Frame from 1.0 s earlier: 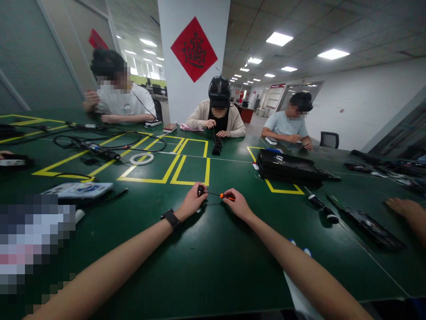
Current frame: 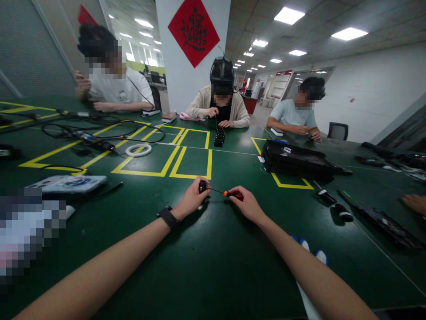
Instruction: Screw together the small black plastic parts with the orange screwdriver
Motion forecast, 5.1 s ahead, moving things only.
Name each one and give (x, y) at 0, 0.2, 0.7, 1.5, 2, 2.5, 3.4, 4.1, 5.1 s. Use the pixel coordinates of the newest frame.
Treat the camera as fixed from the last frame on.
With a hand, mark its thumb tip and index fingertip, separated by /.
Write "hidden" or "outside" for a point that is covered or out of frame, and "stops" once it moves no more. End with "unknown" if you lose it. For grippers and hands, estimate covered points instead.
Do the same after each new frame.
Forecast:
small black plastic parts: (202, 187) (203, 187) (204, 188) (205, 189) (206, 189) (205, 190) (205, 190) (206, 195) (207, 195)

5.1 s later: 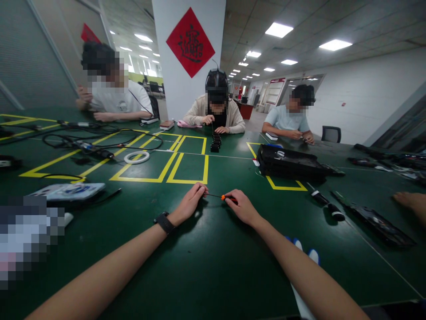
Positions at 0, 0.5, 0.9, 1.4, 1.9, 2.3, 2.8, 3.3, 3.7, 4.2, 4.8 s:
left hand: (204, 187)/(209, 191) (204, 188)/(208, 191) (204, 187)/(209, 192) (204, 188)/(209, 191) (204, 188)/(209, 191) (204, 188)/(207, 189) (202, 187)/(204, 189) (202, 188)/(207, 184) (205, 189)/(209, 189) (209, 195)/(210, 192) (209, 194)/(210, 192)

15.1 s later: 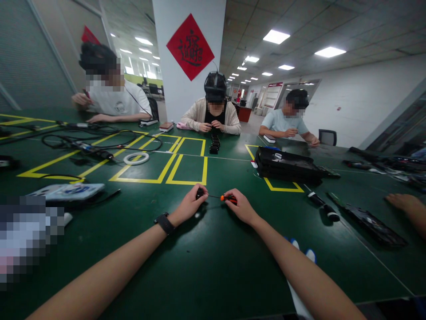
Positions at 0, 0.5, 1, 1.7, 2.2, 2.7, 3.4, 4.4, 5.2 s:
orange and black screwdriver: (224, 198) (222, 198) (225, 197) (226, 213) (231, 207) (227, 211) (229, 211) (234, 203) (233, 203)
left hand: (207, 195)/(207, 193) (204, 190)/(203, 190) (203, 189)/(203, 191) (209, 190)/(207, 198) (215, 188)/(212, 197) stops
right hand: (228, 201)/(225, 198) (226, 204)/(224, 196) (229, 193)/(225, 194) (217, 212)/(214, 209) (222, 204)/(216, 203) (219, 210)/(219, 208) (222, 207)/(222, 205) (227, 198)/(224, 195) (225, 202)/(225, 203)

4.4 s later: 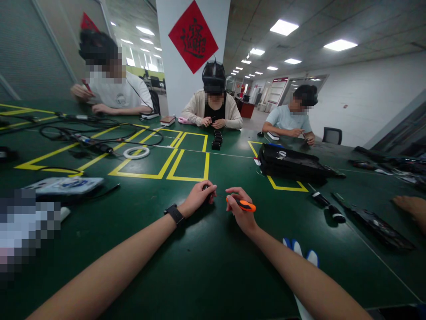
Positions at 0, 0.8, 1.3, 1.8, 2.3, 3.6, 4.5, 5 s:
right hand: (230, 197)/(227, 193) (228, 201)/(228, 202) (229, 198)/(231, 197) (232, 197)/(231, 197) (234, 194)/(230, 194) (228, 203)/(228, 199) (230, 200)/(226, 201) (231, 199)/(232, 199)

